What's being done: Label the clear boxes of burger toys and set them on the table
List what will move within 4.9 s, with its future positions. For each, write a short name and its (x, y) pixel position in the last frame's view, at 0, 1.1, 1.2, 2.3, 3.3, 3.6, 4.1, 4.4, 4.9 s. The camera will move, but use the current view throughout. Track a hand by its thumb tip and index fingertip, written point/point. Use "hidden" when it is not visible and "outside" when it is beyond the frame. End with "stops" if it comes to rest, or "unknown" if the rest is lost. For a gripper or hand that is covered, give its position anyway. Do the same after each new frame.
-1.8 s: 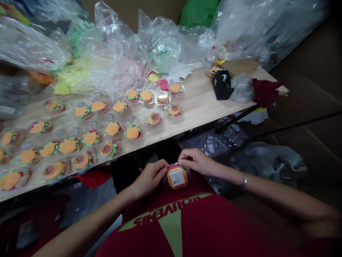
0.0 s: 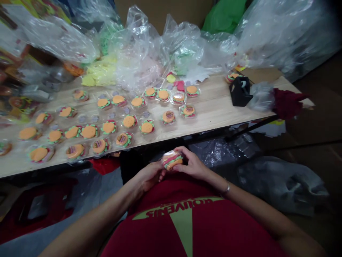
clear box with burger toy: (172, 161) (179, 172) (179, 174) (180, 175) (184, 170) (184, 168) (184, 164) (183, 161) (186, 166)
left hand: (169, 164)/(167, 168) (170, 171)/(170, 165) (170, 169)/(172, 168) (173, 162)/(172, 168) (180, 158)/(181, 165) (182, 156)/(183, 163) (182, 152)/(182, 160) (180, 150)/(179, 157) (182, 153)/(180, 160)
right hand: (173, 168)/(172, 153) (185, 161)/(185, 167) (186, 163)/(185, 169) (187, 165)/(183, 166) (192, 165)/(191, 164) (235, 109)/(231, 109) (247, 87)/(246, 91) (244, 95)/(243, 95) (192, 152)/(194, 153)

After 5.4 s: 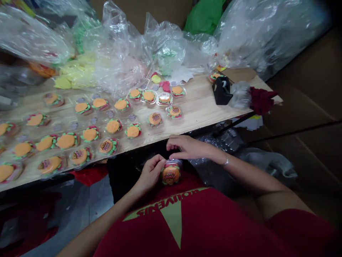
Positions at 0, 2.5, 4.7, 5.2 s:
clear box with burger toy: (171, 173) (191, 106) stops
clear box with burger toy: (215, 76) (240, 70) hidden hidden
left hand: (167, 160)/(165, 168) (175, 147)/(173, 153) unknown
right hand: (171, 159)/(169, 154) (225, 78)/(239, 62) unknown

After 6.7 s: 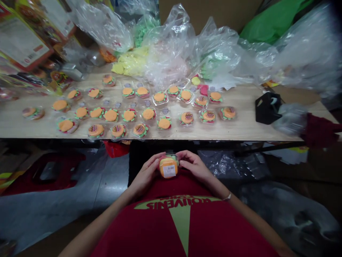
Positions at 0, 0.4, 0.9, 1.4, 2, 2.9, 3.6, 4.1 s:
clear box with burger toy: (169, 166) (171, 170) (170, 169) (168, 171) (176, 175) (181, 179) (166, 176) (164, 184)
left hand: (161, 159)/(166, 154) (164, 161)/(169, 157) (163, 160)/(168, 158) (169, 155)/(169, 157) (167, 168)/(169, 170) (174, 168)/(176, 173) (166, 163)/(167, 164) (165, 176)/(163, 177)
right hand: (179, 163)/(177, 157) (175, 159)/(174, 160) (175, 158)/(175, 161) (173, 157)/(174, 161) (183, 166)/(180, 167) (186, 169)/(186, 172) (177, 166)/(179, 171) (167, 172)/(169, 174)

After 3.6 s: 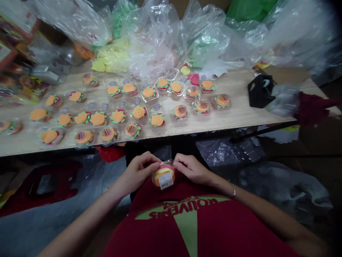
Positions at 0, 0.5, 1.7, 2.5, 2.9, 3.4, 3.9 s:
clear box with burger toy: (164, 176) (164, 184) (167, 181) (168, 169) (162, 160) (160, 173) (166, 178)
left hand: (162, 163)/(164, 163) (162, 177)/(161, 178) (169, 167)/(166, 173) (176, 178)/(171, 160) (162, 169)/(157, 152) (160, 159)/(161, 162) (170, 165)/(169, 166)
right hand: (174, 163)/(177, 169) (165, 171)/(167, 173) (173, 167)/(175, 170) (172, 161)/(172, 164) (173, 157)/(170, 161) (170, 165)/(167, 165) (176, 173)/(174, 167)

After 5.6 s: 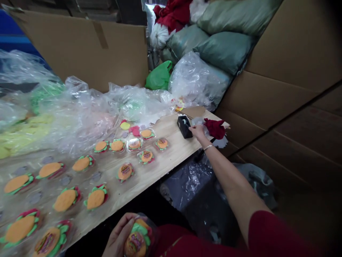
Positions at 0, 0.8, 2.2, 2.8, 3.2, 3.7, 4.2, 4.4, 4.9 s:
clear box with burger toy: hidden (149, 199) (166, 127) stops
clear box with burger toy: (147, 133) (147, 133) (147, 133) (146, 164) outside outside (130, 256) (132, 256) outside
right hand: (189, 129)/(191, 131) (154, 188)/(159, 188) (150, 133)/(151, 131) (151, 153)/(155, 160) (139, 220)/(135, 203) outside/(128, 256) (137, 242)/(131, 234) (137, 236)/(133, 234) (136, 236)/(137, 240)

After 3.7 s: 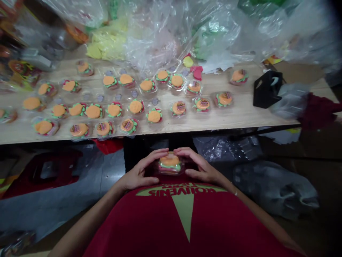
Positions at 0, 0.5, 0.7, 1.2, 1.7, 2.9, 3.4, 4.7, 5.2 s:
clear box with burger toy: (170, 163) (173, 158) (173, 158) (173, 160) (168, 147) (164, 180) (168, 177) (168, 163) (187, 155)
left hand: (162, 177)/(169, 156) (166, 149)/(172, 142) (167, 148)/(173, 145) (168, 151)/(175, 147) (167, 139)/(171, 130) (171, 166)/(170, 169) (158, 167)/(163, 168) (155, 171)/(159, 151) (196, 153)/(188, 145)
right hand: (185, 172)/(176, 156) (184, 154)/(180, 147) (184, 150)/(180, 148) (182, 150)/(181, 152) (178, 140)/(181, 145) (172, 165)/(172, 168) (168, 165)/(168, 168) (172, 148)/(174, 151) (247, 102)/(242, 105)

